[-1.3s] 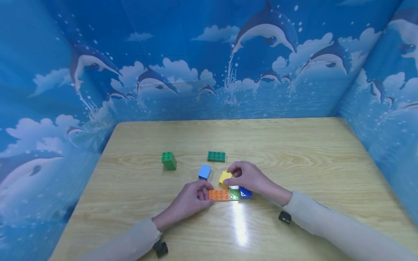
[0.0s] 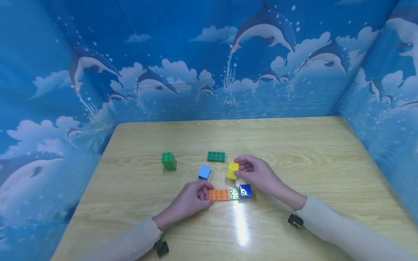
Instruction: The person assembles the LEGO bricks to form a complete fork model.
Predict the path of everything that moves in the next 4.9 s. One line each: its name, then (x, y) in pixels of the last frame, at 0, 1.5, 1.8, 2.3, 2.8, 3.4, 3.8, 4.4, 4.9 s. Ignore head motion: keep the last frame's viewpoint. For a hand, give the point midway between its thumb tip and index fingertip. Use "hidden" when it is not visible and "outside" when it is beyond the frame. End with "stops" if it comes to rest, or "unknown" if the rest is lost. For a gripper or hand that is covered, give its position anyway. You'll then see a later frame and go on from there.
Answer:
yellow LEGO brick: (233, 171) (232, 190) stops
left hand: (213, 197) (213, 197) (213, 197) (213, 197) (213, 197) (210, 192) (200, 185) (201, 173) (204, 171)
right hand: (234, 168) (231, 192) stops

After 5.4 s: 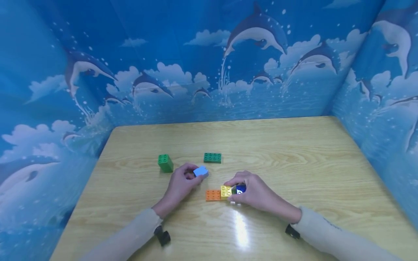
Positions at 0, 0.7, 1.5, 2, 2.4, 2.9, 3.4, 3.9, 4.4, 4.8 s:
light blue LEGO brick: (201, 173) (200, 171) (204, 178) (209, 188) (209, 190) (210, 191) stops
left hand: (200, 173) (196, 169) (202, 178) (206, 188) (208, 192) (211, 191) (212, 194) (212, 194) (210, 196) (206, 180)

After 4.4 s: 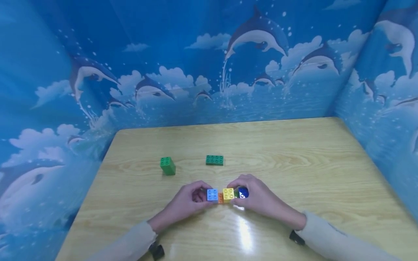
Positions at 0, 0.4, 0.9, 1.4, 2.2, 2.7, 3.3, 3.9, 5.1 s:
dark green flat LEGO plate: (214, 160) (214, 160) (214, 160) (215, 160) (220, 166) (223, 168) stops
left hand: (212, 198) (208, 182) (205, 161) (208, 159) (213, 166) (215, 169) (214, 169) (213, 182) (215, 197)
right hand: (229, 195) (230, 195) (229, 196) (229, 196) (228, 196) (229, 196) (228, 196) (230, 195) (240, 197)

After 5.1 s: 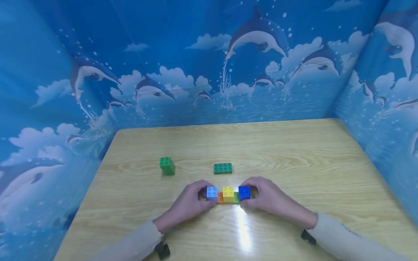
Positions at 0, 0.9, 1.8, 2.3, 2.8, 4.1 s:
yellow LEGO brick: (228, 194) (224, 169) (223, 162) stops
light blue LEGO brick: (212, 194) (209, 169) (208, 162) stops
orange flat LEGO plate: (220, 198) (217, 173) (215, 167) stops
light green flat LEGO plate: (236, 198) (233, 172) (230, 166) (230, 167) hidden (231, 171)
dark blue LEGO brick: (244, 193) (240, 167) (237, 161) stops
left hand: (215, 197) (210, 171) (209, 164) stops
right hand: (240, 197) (237, 171) (234, 165) (230, 163) (221, 160) (222, 162)

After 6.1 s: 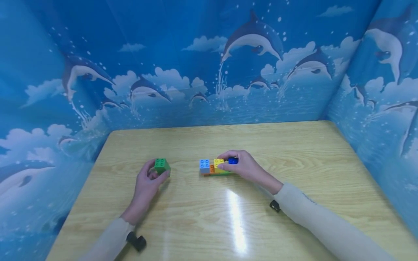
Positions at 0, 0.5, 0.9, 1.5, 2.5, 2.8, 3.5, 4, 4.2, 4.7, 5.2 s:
tall green LEGO brick: (162, 167) (165, 168) (170, 170) (182, 176) (211, 185) (216, 186) (224, 188) stops
left hand: (162, 165) (165, 167) (171, 169) (184, 174) (214, 184) (219, 185) (225, 189) (225, 190) (225, 191) (224, 191) (206, 187)

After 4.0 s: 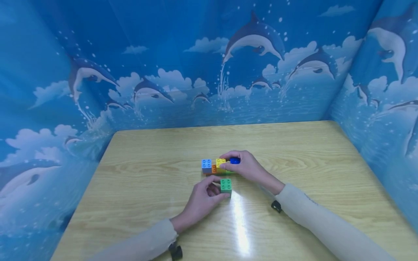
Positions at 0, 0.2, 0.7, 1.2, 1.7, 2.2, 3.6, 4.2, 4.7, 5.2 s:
yellow LEGO brick: (221, 165) (221, 165) (221, 165) (221, 165) (221, 165) (220, 165) (227, 159) (227, 167) (227, 172) (226, 175)
light blue LEGO brick: (206, 166) (206, 166) (206, 166) (206, 166) (206, 166) (206, 166) (210, 160) (210, 167) (208, 172) (208, 175)
dark green flat LEGO plate: (221, 173) (221, 173) (221, 173) (221, 173) (221, 173) (221, 174) (227, 171) (228, 180) (227, 185) (227, 187)
orange flat LEGO plate: (214, 170) (214, 170) (214, 170) (214, 170) (214, 170) (214, 169) (219, 165) (219, 173) (218, 178) (218, 181)
light green flat LEGO plate: (229, 172) (229, 172) (229, 172) (229, 172) (229, 172) (228, 168) (236, 165) (236, 173) (236, 178) (235, 180)
dark blue LEGO brick: (235, 161) (235, 161) (235, 161) (235, 161) (235, 161) (235, 163) (244, 158) (246, 166) (244, 171) (244, 174)
left hand: (227, 189) (226, 190) (225, 191) (207, 186) (206, 170) (211, 168) (211, 159) (211, 167) (209, 173) (208, 177)
right hand: (220, 162) (219, 162) (220, 162) (219, 162) (228, 166) (228, 167) (241, 159) (242, 166) (242, 171) (242, 174)

